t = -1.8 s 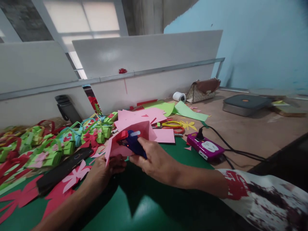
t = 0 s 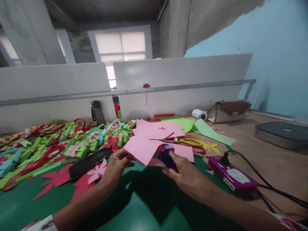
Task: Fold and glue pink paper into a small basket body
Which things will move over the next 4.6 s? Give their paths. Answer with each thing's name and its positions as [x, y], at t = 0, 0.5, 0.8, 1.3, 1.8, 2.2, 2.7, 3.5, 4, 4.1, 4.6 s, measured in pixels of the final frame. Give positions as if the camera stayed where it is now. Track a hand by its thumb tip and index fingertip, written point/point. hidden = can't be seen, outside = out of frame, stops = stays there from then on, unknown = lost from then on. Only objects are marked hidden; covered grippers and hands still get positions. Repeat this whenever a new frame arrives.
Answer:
folded pink paper basket body: [143, 151] [140, 152] [141, 149] [139, 147] [150, 151] [142, 149] [142, 158] [147, 165] [148, 161] [148, 161] [149, 163]
blue hot glue gun: [166, 156] [166, 160] [184, 142] [185, 146] [188, 155] stops
left hand: [136, 155]/[137, 152] [135, 158]/[133, 154] [134, 158]/[133, 153] [139, 156]/[137, 153] [143, 156]/[145, 159] [153, 182]/[159, 175] [147, 188]/[147, 188] [157, 209]/[158, 200] [161, 203]/[158, 187] [160, 204]/[158, 192] [157, 205]/[153, 207]
right hand: [167, 167]/[163, 164] [167, 176]/[167, 173] [190, 155]/[185, 141] [174, 165]/[174, 156] [151, 154]/[150, 157] [151, 156]/[150, 160] [160, 197]/[156, 195] [148, 195]/[147, 188] [146, 187]/[148, 185] [144, 185]/[148, 186] [146, 185]/[151, 187]

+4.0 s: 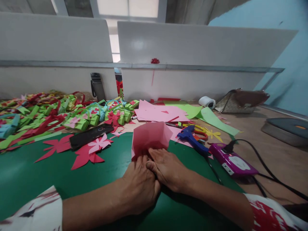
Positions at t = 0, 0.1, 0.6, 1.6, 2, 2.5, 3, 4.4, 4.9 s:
left hand: [160, 178]/[158, 164] [159, 178]/[157, 168] [156, 178]/[151, 179] [162, 178]/[159, 165] [162, 179]/[157, 171] [163, 178]/[159, 159] [163, 178]/[156, 173] [152, 167]/[149, 165] [146, 160]/[147, 143]
right hand: [147, 163]/[148, 161] [145, 161]/[148, 162] [146, 161]/[151, 163] [144, 158]/[148, 161] [145, 158]/[150, 161] [146, 159]/[150, 160] [145, 159]/[150, 159] [174, 134]/[164, 137] [169, 145]/[167, 148]

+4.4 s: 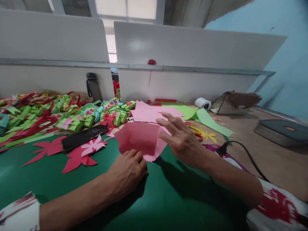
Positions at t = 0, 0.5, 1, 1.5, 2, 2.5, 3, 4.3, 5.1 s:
folded pink paper basket body: [142, 141] [148, 143] [142, 139] [146, 144] [146, 145] [145, 145] [145, 145] [149, 143] [149, 145]
left hand: [146, 170]/[143, 167] [139, 162]/[141, 145] [133, 154]/[136, 158] [134, 150]/[137, 150] [155, 187]/[152, 170] [152, 190]/[149, 174] [146, 173]/[147, 173] [150, 174]/[150, 167] [151, 181]/[150, 173]
right hand: [168, 136]/[158, 139] [162, 147]/[161, 150] [158, 156]/[158, 158] [156, 155]/[150, 148] [155, 158]/[151, 144] [163, 166]/[162, 169] [163, 167]/[163, 172] [155, 159]/[159, 164] [155, 158]/[160, 162]

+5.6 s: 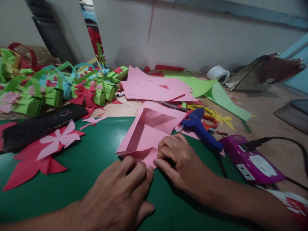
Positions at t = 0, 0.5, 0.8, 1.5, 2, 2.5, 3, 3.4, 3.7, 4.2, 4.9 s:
left hand: [152, 201]/[155, 173] [153, 204]/[154, 173] [154, 202]/[154, 172] [151, 196]/[150, 175] [150, 194]/[153, 175] [152, 195]/[153, 181] [151, 194]/[152, 181] [153, 196]/[153, 182] [153, 201]/[156, 176] [157, 215]/[156, 176] [154, 209]/[156, 178]
right hand: [157, 157]/[164, 166] [162, 154]/[162, 159] [170, 152]/[162, 158] [162, 154]/[155, 159] [159, 168]/[160, 172] [158, 160]/[165, 172] [159, 159]/[165, 168] [159, 158]/[164, 167] [158, 159]/[164, 167] [161, 156]/[162, 161] [160, 162]/[164, 165]

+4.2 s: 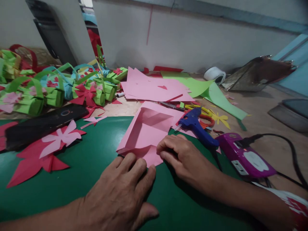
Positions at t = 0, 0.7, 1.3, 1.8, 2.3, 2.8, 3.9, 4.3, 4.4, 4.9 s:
folded pink paper basket body: [147, 135] [147, 135] [147, 135] [146, 136] [146, 136] [146, 136] [149, 135] [139, 146] [137, 146] [141, 143]
left hand: [156, 208]/[155, 172] [153, 203]/[155, 174] [149, 201]/[153, 177] [153, 205]/[153, 175] [154, 204]/[154, 173] [152, 201]/[153, 172] [143, 173]/[151, 165] [115, 140]/[121, 144] [110, 137]/[120, 139] [129, 173]/[137, 172]
right hand: [160, 153]/[161, 158] [159, 159]/[163, 161] [163, 156]/[166, 162] [154, 161]/[162, 159] [155, 157]/[161, 156] [159, 153]/[163, 156] [160, 163]/[154, 163] [184, 133]/[178, 138] [174, 144]/[172, 150] [163, 167]/[150, 169]

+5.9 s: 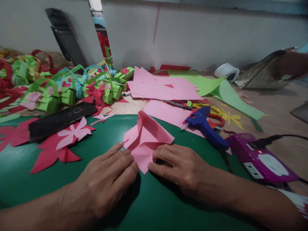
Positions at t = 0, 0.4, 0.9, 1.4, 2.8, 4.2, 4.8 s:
left hand: [130, 173]/[141, 173] [139, 178]/[143, 179] [144, 173]/[142, 176] [143, 163]/[142, 172] [139, 179]/[146, 172] [143, 188]/[148, 170] [143, 185]/[145, 172]
right hand: [162, 170]/[151, 171] [161, 174]/[154, 174] [154, 175]/[154, 173] [151, 163]/[154, 171] [151, 161]/[154, 170] [167, 178]/[155, 176] [164, 172]/[151, 170]

